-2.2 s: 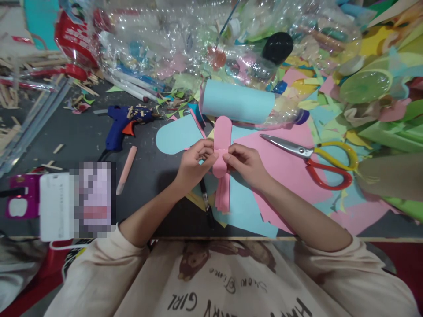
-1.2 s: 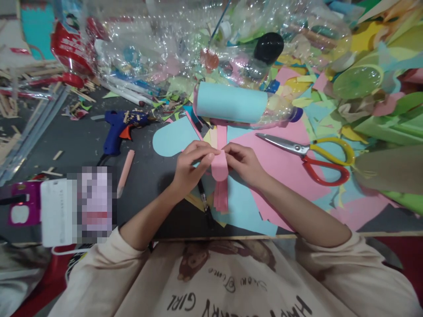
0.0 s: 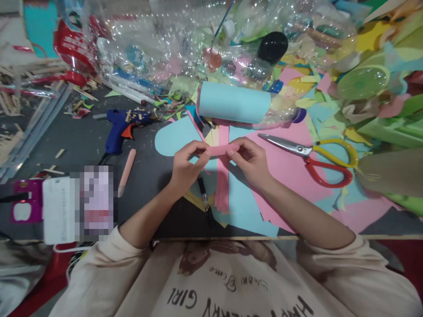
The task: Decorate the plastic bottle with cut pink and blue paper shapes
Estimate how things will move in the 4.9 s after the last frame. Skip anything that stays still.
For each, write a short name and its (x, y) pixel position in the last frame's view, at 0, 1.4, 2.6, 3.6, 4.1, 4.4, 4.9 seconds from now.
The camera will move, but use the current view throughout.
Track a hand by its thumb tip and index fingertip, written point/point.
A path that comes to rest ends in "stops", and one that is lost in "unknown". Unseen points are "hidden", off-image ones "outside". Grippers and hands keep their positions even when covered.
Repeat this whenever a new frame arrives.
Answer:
small pink oval paper cutout: (219, 151) (217, 151) (219, 166) (216, 163) (215, 161) (215, 164) (214, 165)
left hand: (211, 149)/(208, 155) (210, 149)/(208, 154) (221, 159)/(216, 165) (213, 155)/(212, 161) stops
right hand: (225, 149)/(228, 154) (224, 151)/(227, 153) (218, 158)/(220, 162) (222, 152)/(225, 156) (225, 152)/(226, 144) (221, 154)/(223, 159) (220, 155)/(222, 159)

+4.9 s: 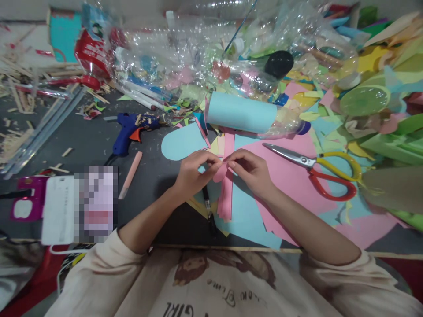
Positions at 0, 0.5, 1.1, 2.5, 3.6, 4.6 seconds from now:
large pink paper sheet: (290, 181) (290, 181) (290, 181) (290, 181) (294, 184) (231, 185)
left hand: (222, 161)/(218, 168) (229, 167)/(222, 172) (222, 161)/(220, 169) (217, 160)/(222, 162) (243, 194)/(251, 178) (184, 174)/(194, 173)
right hand: (227, 162)/(228, 165) (227, 165)/(227, 172) (228, 163)/(228, 166) (238, 155)/(234, 161) (252, 174)/(256, 184) (280, 149)/(277, 147)

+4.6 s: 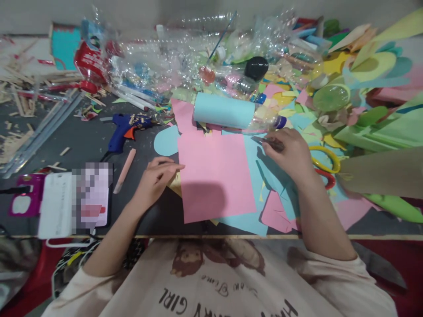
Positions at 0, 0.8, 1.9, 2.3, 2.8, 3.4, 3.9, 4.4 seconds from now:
large pink paper sheet: (215, 174) (224, 182) (210, 197) (214, 201) (255, 164) (229, 172) (226, 181) (225, 188)
left hand: (174, 168)/(184, 168) (189, 190)/(190, 162) (207, 218)/(216, 202) (206, 214)/(223, 201) unknown
right hand: (262, 144)/(261, 142) (235, 165)/(231, 142) (226, 176)/(229, 174) (219, 179)/(219, 171) (284, 168)/(291, 164) (242, 250)/(239, 260) (243, 168)/(242, 148) (242, 162)/(237, 154)

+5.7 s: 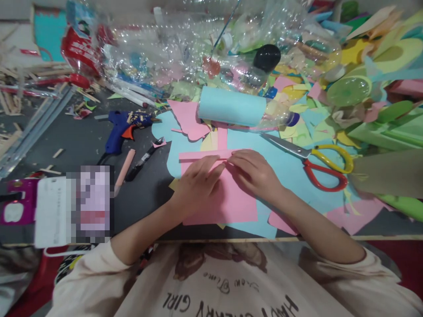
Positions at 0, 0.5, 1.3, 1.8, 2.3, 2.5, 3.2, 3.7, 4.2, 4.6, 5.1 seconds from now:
left hand: (216, 177)/(223, 164) (212, 178)/(219, 159) (217, 183)/(219, 160) stops
right hand: (234, 168)/(225, 163) (233, 166)/(223, 162) (226, 180)/(220, 161) (223, 193)/(216, 160) (223, 191)/(216, 163) (222, 192)/(216, 162) (222, 189)/(221, 175) (221, 188)/(220, 175) (222, 189)/(220, 178) (222, 189)/(220, 178) (225, 175)/(218, 172)

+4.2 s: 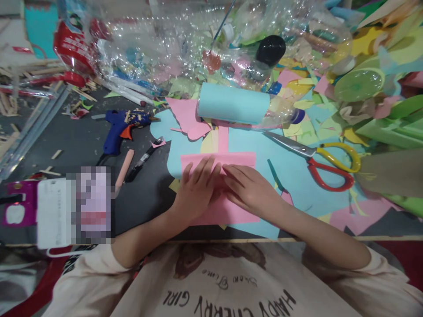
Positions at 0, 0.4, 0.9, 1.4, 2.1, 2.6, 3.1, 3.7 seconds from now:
left hand: (219, 186)/(220, 165) (218, 186)/(219, 165) (218, 184)/(219, 163) (215, 182)/(218, 164) (209, 173)/(208, 162) (191, 158)/(188, 165) (184, 154)/(181, 169) (187, 157)/(184, 165)
right hand: (223, 190)/(221, 178) (223, 190)/(221, 178) (226, 175)/(219, 172) (227, 172)/(218, 170) (241, 167)/(234, 158) (252, 161)/(247, 164) (252, 155)/(251, 159) (245, 156)/(244, 157)

